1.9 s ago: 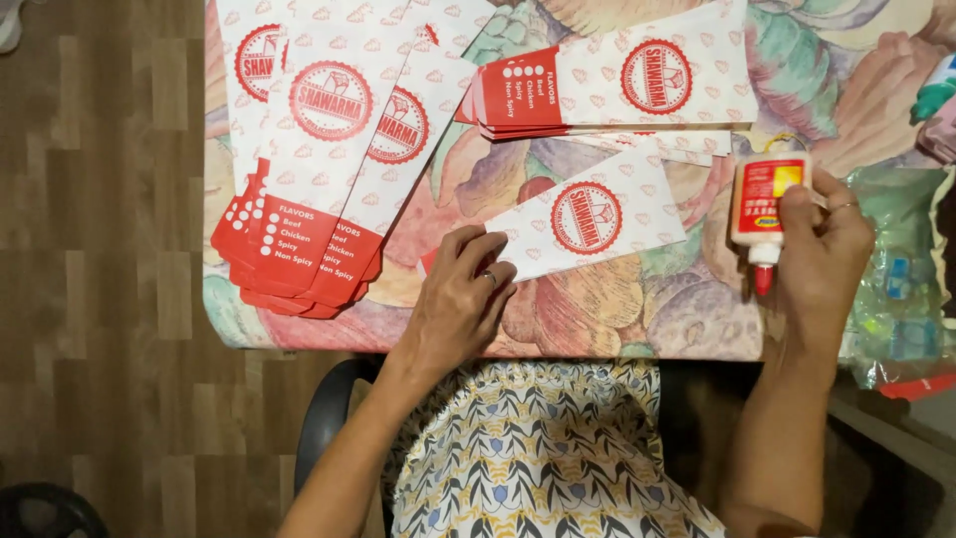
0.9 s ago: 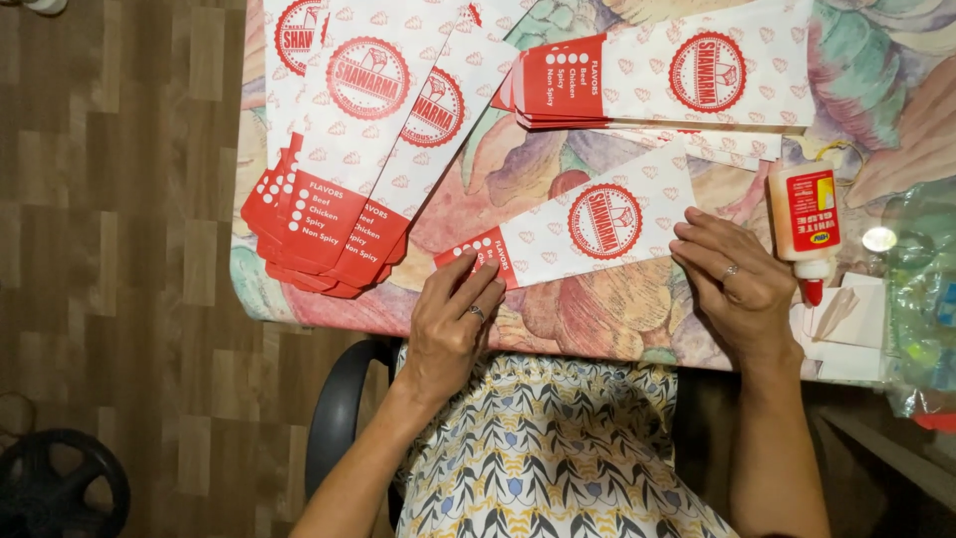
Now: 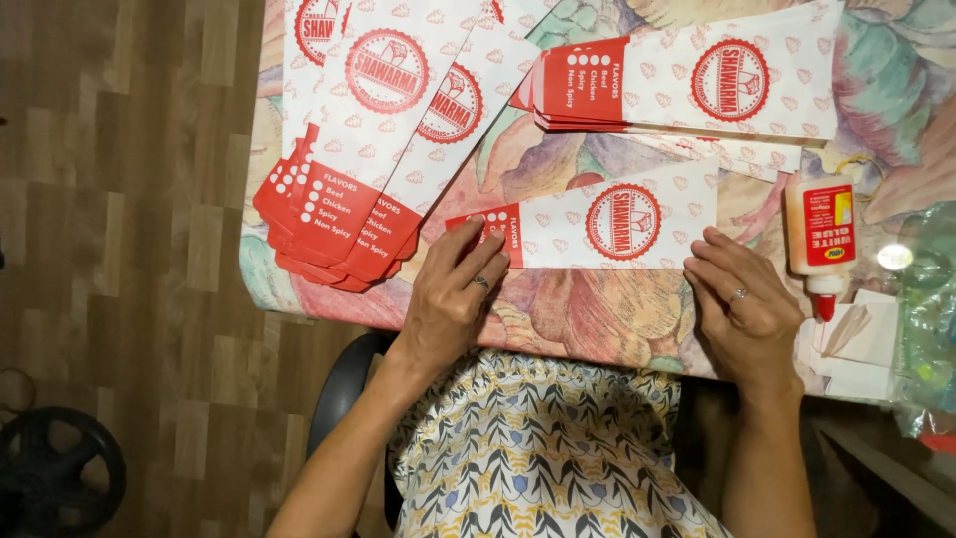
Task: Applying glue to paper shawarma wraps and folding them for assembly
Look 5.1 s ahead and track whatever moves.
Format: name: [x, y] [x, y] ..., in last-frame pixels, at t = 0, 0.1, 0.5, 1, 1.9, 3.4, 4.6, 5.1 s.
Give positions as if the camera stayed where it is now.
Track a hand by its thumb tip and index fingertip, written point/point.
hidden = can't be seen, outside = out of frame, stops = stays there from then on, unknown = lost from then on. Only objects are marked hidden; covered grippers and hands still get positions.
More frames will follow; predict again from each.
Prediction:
red and white paper shawarma wrap: [603, 224] [602, 223] [602, 224] [602, 225] [602, 224] [589, 230] [429, 89] [380, 107]
red and white paper shawarma wrap: [702, 81] [702, 81] [702, 81] [702, 81] [702, 81] [702, 81] [704, 88] [674, 125]
left hand: [500, 264]/[505, 252] [504, 266]/[505, 251] [501, 270]/[504, 254] [501, 281]/[538, 262] [579, 231]/[588, 194] [454, 271]/[444, 224] [382, 168]/[391, 109] [416, 176]/[359, 155]
right hand: [690, 267]/[688, 264] [686, 267]/[686, 264] [693, 260]/[686, 262] [662, 286]/[661, 265] [589, 255]/[599, 197] [600, 258]/[640, 180] [733, 158]/[758, 69] [741, 175]/[722, 120]

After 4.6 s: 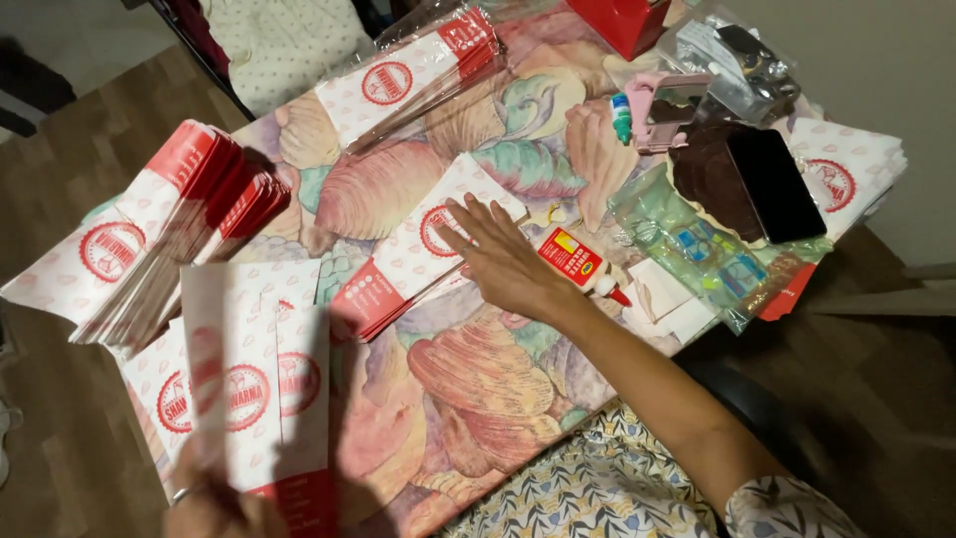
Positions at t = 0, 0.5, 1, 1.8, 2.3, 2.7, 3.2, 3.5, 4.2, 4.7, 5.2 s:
white glue bottle with red cap: [577, 262] [577, 262] [564, 251] [632, 228] [597, 271] [551, 301] [610, 262] [551, 301] [449, 369] [569, 259] [561, 263]
red and white paper shawarma wrap: [251, 392] [237, 418] [225, 428] stops
red and white paper shawarma wrap: [430, 242] [437, 268] [452, 328] [455, 326] [462, 329] [463, 325] [465, 323] [456, 324] [448, 319] [450, 331] [454, 328]
left hand: [241, 473]/[230, 427] [293, 441]/[241, 462] [449, 376]/[427, 356] [438, 367]/[430, 388] [425, 366]/[425, 374] [417, 363]/[415, 375] [415, 359]/[413, 371] [412, 353]/[404, 370] [404, 359]/[408, 361] [441, 387]/[425, 382] [420, 417]/[411, 406]
right hand: [477, 265]/[437, 222] [494, 266]/[450, 253] [547, 271]/[558, 232] [608, 240]/[635, 210] [586, 272]/[615, 256] [543, 309]/[559, 289] [599, 259]/[628, 249] [543, 305]/[566, 284] [446, 372]/[460, 343] [558, 251]/[564, 220] [518, 318]/[508, 315]

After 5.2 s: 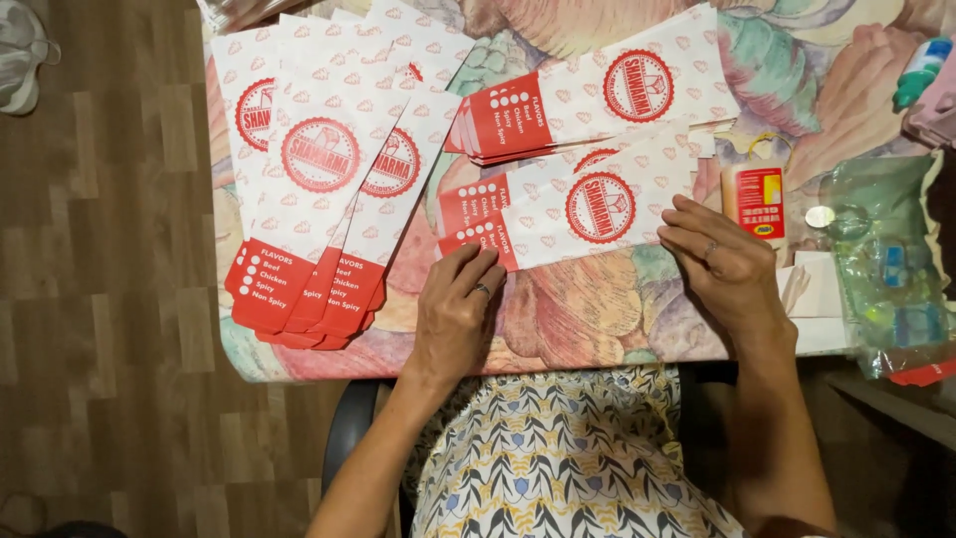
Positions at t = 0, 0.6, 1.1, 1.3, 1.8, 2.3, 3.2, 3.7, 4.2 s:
left hand: [500, 280]/[501, 265] [501, 275]/[499, 265] [499, 274]/[499, 263] [499, 274]/[499, 261] [540, 288]/[529, 274] [565, 240]/[553, 232] [485, 268]/[465, 234] [512, 255]/[495, 220] [516, 241]/[497, 221]
right hand: [661, 241]/[659, 232] [663, 234]/[661, 228] [664, 232]/[661, 229] [665, 233]/[660, 228] [626, 253]/[637, 243] [588, 246]/[590, 216] [657, 167]/[662, 142] [639, 177]/[665, 139] [671, 167]/[696, 137]

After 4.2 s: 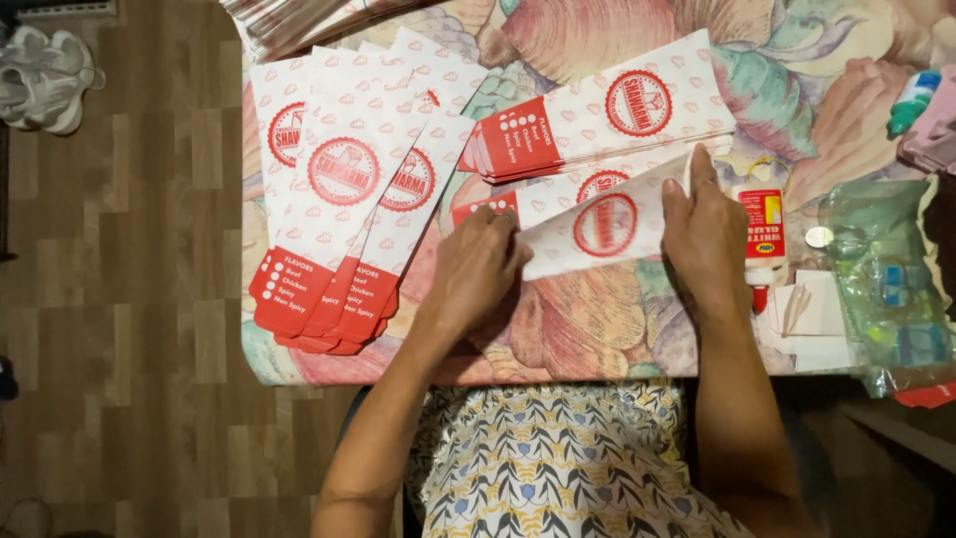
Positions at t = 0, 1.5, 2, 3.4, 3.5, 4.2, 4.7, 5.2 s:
white glue bottle with red cap: [762, 230] [802, 237] [692, 240] [669, 231] [630, 235] [675, 215] [755, 212] [755, 212]
red and white paper shawarma wrap: [589, 230] [326, 177] stops
red and white paper shawarma wrap: [575, 188] [591, 208] [597, 212] [594, 203] [594, 196] [584, 207] [589, 208] [593, 208]
left hand: [525, 252]/[507, 234] [532, 263]/[526, 230] [518, 223]/[506, 228] [506, 205]/[495, 217] [505, 203]/[495, 213] [528, 235]/[512, 250] [526, 256]/[519, 246] [523, 256]/[521, 259]
right hand: [673, 185]/[696, 158] [811, 231]/[834, 227] [682, 240]/[721, 229] [667, 231]/[695, 224] [624, 238]/[653, 226] [677, 213]/[716, 179] [702, 216]/[704, 207] [642, 237]/[643, 235]

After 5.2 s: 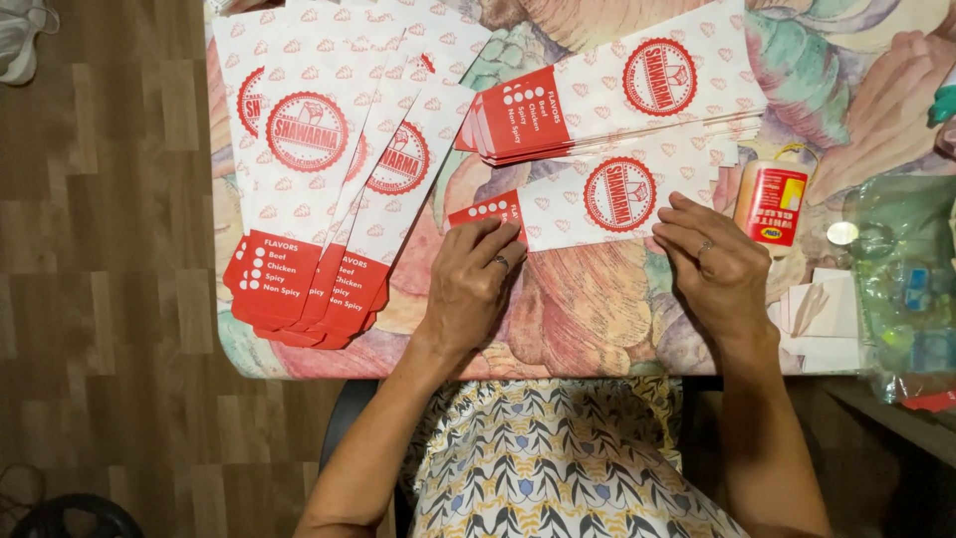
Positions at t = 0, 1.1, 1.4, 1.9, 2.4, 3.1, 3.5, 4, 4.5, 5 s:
white glue bottle with red cap: [772, 206] [772, 206] [772, 206] [772, 206] [772, 206] [772, 206] [772, 206] [772, 206] [768, 212] [751, 247]
red and white paper shawarma wrap: [600, 199] [596, 199] [594, 202] [597, 200] [598, 201] [594, 191] [266, 91] [303, 144] stops
red and white paper shawarma wrap: [632, 85] [632, 85] [632, 85] [632, 85] [632, 85] [632, 85] [699, 65] [612, 231] [606, 231] [616, 234]
left hand: [522, 250]/[519, 252] [563, 262]/[558, 244] [565, 210]/[568, 179] [521, 234]/[514, 212] [500, 230]/[489, 197] [533, 235]/[512, 213] [263, 206]/[269, 154] [491, 222]/[477, 205] [552, 275]/[542, 254] [528, 238]/[515, 247]
right hand: [652, 232]/[653, 230] [590, 234]/[591, 220] [587, 229]/[581, 172] [680, 154]/[679, 138] [675, 164]/[685, 132] [717, 146]/[740, 106] [683, 126]/[658, 58] [594, 275]/[596, 242] [762, 221]/[804, 182] [748, 249]/[800, 238]

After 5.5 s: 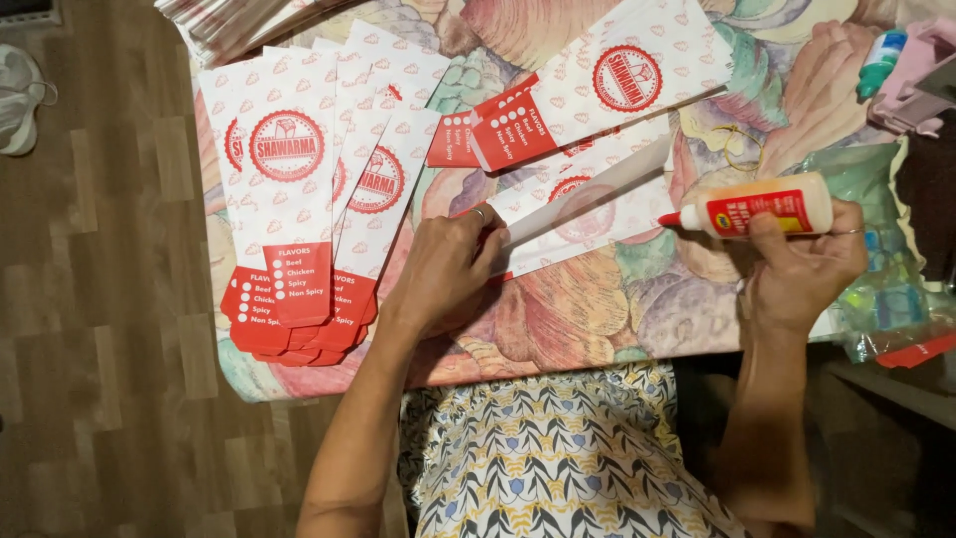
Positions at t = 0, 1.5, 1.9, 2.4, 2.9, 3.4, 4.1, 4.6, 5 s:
white glue bottle with red cap: [756, 211] [635, 221] [728, 198] [722, 205] stops
left hand: [500, 232]/[486, 237] [506, 245]/[507, 242] [516, 273]/[508, 265] [492, 279]/[493, 279] [491, 281]/[492, 279] [503, 289]/[508, 275] [518, 288]/[511, 278] [536, 243]/[534, 221] [530, 234]/[532, 202]
right hand: [755, 207]/[800, 210] [639, 218]/[678, 202] [724, 197]/[752, 167] [618, 239]/[615, 243] [617, 236]/[615, 241] [615, 241]/[607, 240] [607, 253]/[605, 242] [564, 252]/[579, 241] [557, 217]/[554, 197]

